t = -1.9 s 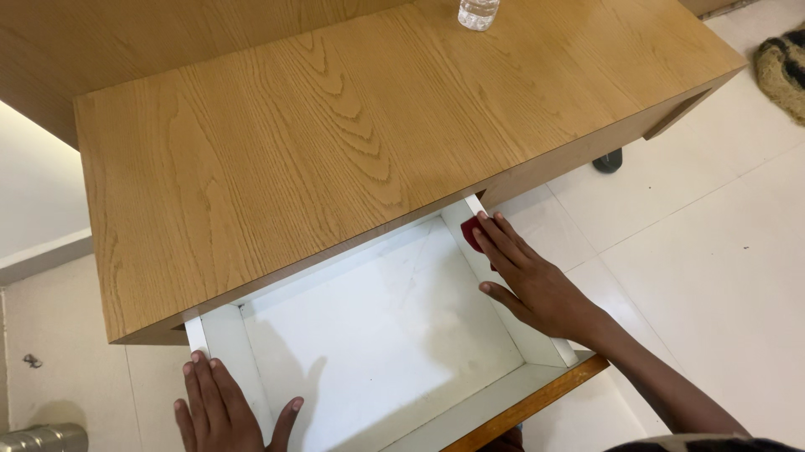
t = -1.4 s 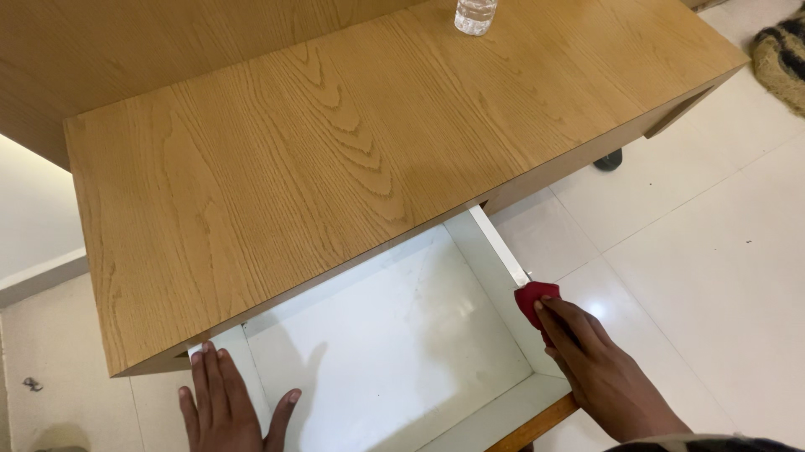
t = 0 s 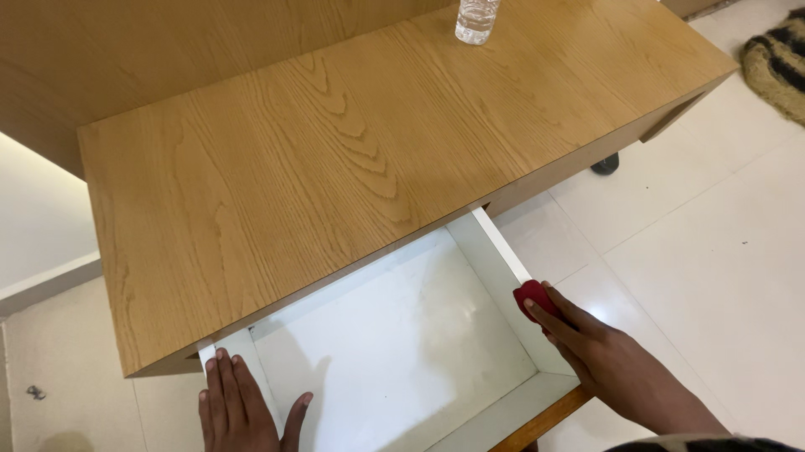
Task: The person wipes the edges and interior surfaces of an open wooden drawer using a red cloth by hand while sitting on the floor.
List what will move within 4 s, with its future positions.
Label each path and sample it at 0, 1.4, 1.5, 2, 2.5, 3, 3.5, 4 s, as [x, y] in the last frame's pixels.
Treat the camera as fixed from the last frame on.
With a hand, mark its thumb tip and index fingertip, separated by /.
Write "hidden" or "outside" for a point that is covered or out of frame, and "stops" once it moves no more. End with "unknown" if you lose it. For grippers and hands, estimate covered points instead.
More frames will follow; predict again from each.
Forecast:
red cloth: [533, 299] [489, 238] [495, 244] [537, 325] outside [216, 389] outside [197, 381]
left hand: [303, 393]/[237, 356] [302, 393]/[220, 365] [302, 394]/[219, 369] [309, 448]/[222, 420] outside outside outside outside
right hand: [556, 346]/[517, 290] [489, 284]/[476, 232] [494, 294]/[482, 240] [595, 372]/[531, 326] outside [275, 365]/[212, 401] outside [254, 366]/[192, 392]

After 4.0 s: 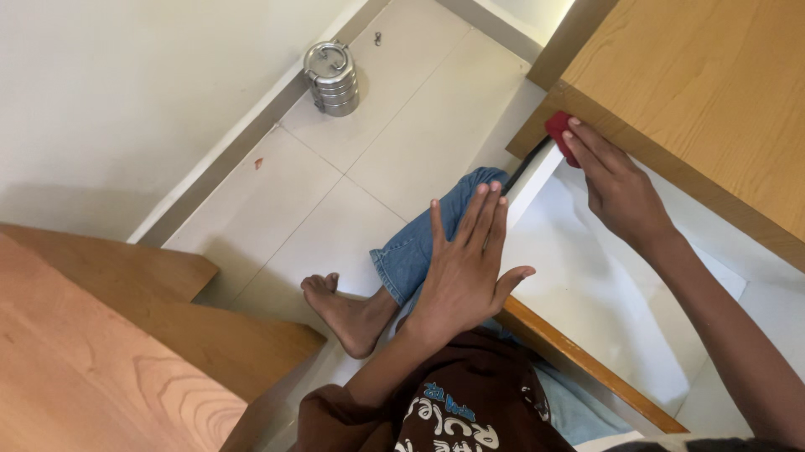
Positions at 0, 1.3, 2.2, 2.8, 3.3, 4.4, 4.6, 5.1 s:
red cloth: [563, 134] [518, 197] [504, 219] [555, 152] hidden [513, 218] [523, 202] [547, 163]
left hand: [533, 269]/[497, 198] [535, 284]/[497, 195] [535, 285]/[493, 194] [534, 297]/[499, 200] [563, 288]/[532, 181] [572, 293]/[532, 184] [570, 296]/[533, 188] [580, 314]/[555, 221]
right hand: [586, 172]/[563, 135] [518, 241]/[503, 215] [507, 264]/[492, 240] [570, 195]/[548, 162] [522, 246]/[509, 219] [496, 278]/[484, 251] [490, 263]/[480, 243] [529, 183]/[568, 141]

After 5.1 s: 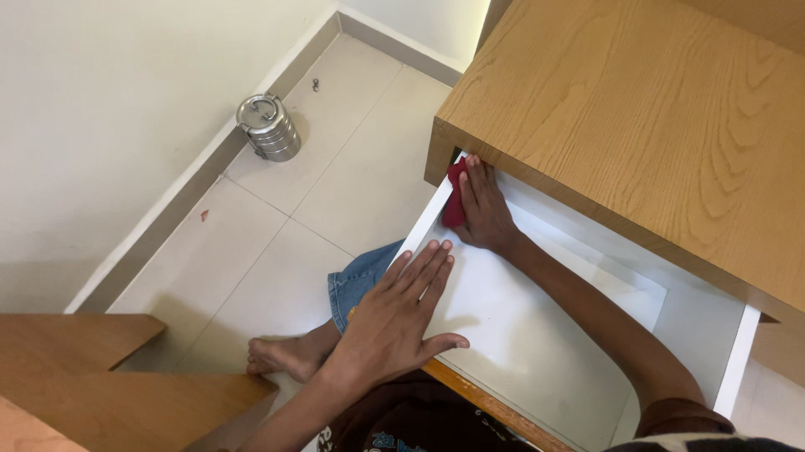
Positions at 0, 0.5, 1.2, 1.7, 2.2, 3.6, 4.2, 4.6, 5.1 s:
red cloth: [455, 193] [437, 225] [468, 196] [446, 223] [441, 229] [448, 204] [516, 210] [482, 179] [477, 177]
left hand: [468, 344]/[440, 254] [484, 369]/[451, 311] [471, 333]/[430, 249] [463, 318]/[428, 250] [474, 325]/[417, 243] [460, 308]/[429, 227] [475, 342]/[473, 264] [476, 345]/[478, 278] [472, 341]/[469, 278]
right hand: [447, 213]/[466, 173] [423, 263]/[458, 198] [427, 242]/[463, 187] [423, 265]/[457, 210] [428, 255]/[462, 203] [450, 227]/[459, 183] [524, 234]/[509, 199] [506, 212]/[482, 183] [502, 212]/[480, 180]

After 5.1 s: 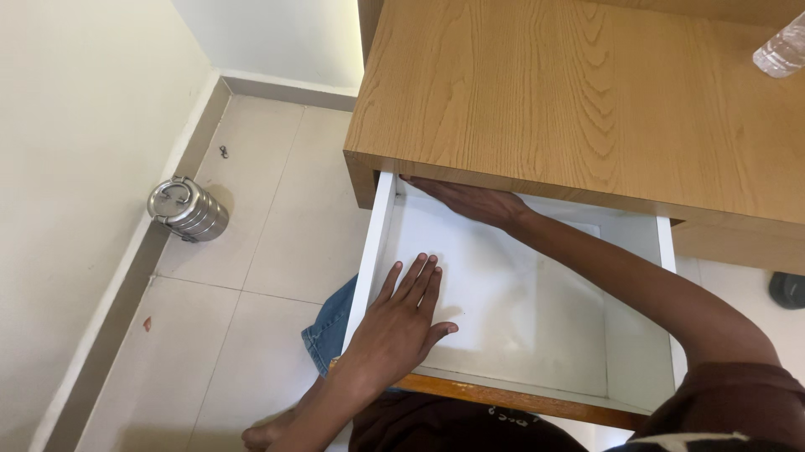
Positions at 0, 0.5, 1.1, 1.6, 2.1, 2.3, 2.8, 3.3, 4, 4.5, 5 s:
red cloth: [407, 178] [437, 183] [486, 191] [518, 198] [572, 216] [599, 226] [424, 291] [405, 211] [408, 235] [411, 253] [420, 322]
left hand: [454, 325]/[432, 270] [451, 326]/[430, 275] [450, 325]/[429, 278] [450, 327]/[429, 279] [449, 319]/[432, 269] [427, 294]/[406, 250] [411, 293]/[378, 242] [412, 296]/[380, 242] [409, 293]/[379, 245] stops
right hand: [440, 202]/[411, 181] [467, 203]/[438, 185] [520, 214]/[486, 195] [564, 221]/[527, 203] [618, 238]/[614, 235] [620, 260]/[612, 249] [459, 311]/[432, 292] [422, 240]/[403, 214] [414, 315]/[405, 305] [424, 289]/[400, 273] [423, 343]/[409, 325]

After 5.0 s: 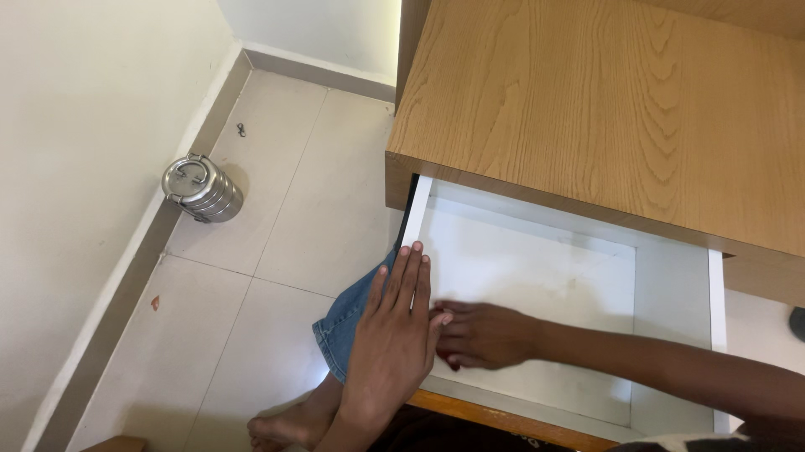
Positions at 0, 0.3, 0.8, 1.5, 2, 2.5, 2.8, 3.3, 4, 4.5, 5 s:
red cloth: [447, 336] [451, 223] [454, 352] [450, 358] [506, 237] [533, 247] [542, 238] [529, 341] [613, 256] [622, 373] [638, 271]
left hand: [446, 310]/[419, 258] [449, 312]/[421, 258] [449, 315]/[420, 262] [450, 317]/[421, 263] [460, 320]/[436, 265] [503, 277]/[529, 254] [517, 271]/[542, 250] [492, 362]/[525, 362] [569, 287]/[609, 265] [581, 396]/[614, 381] [604, 299]/[634, 288]
right hand: [449, 359]/[434, 338] [459, 256]/[442, 215] [458, 375]/[431, 344] [486, 381]/[444, 369] [523, 285]/[502, 254] [610, 402]/[584, 374] [613, 395]/[587, 375] [621, 386]/[596, 360] [618, 386]/[598, 362] [739, 380]/[726, 359] [709, 385]/[734, 347]

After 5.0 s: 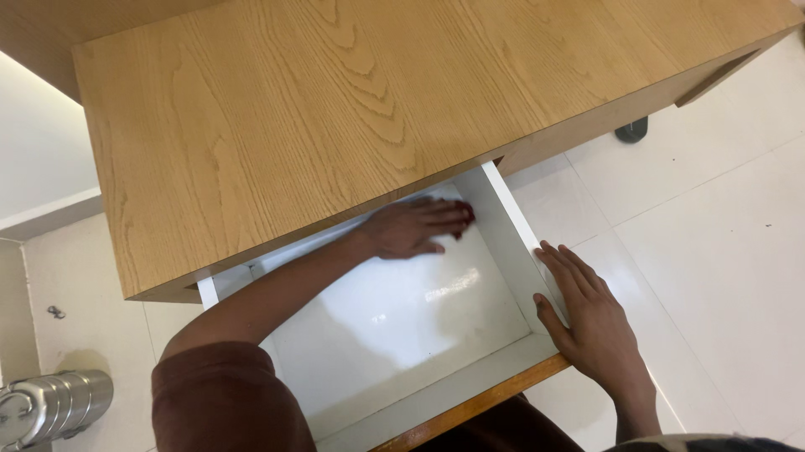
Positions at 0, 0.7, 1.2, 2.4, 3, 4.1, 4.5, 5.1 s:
red cloth: [462, 217] [512, 315] [458, 235] [478, 329] [387, 228] [268, 315] [284, 354] [423, 343]
left hand: [449, 260]/[469, 231] [483, 346]/[510, 320] [455, 291]/[464, 252] [445, 362]/[476, 329] [388, 281]/[383, 225] [276, 373]/[226, 340] [279, 398]/[217, 369] [292, 383]/[237, 351]
right hand: [537, 296]/[539, 251] [535, 299]/[538, 249] [525, 305]/[529, 249] [548, 318]/[497, 300] [542, 317]/[499, 301] [298, 343]/[277, 334] [308, 397]/[283, 390] [445, 386]/[439, 392]

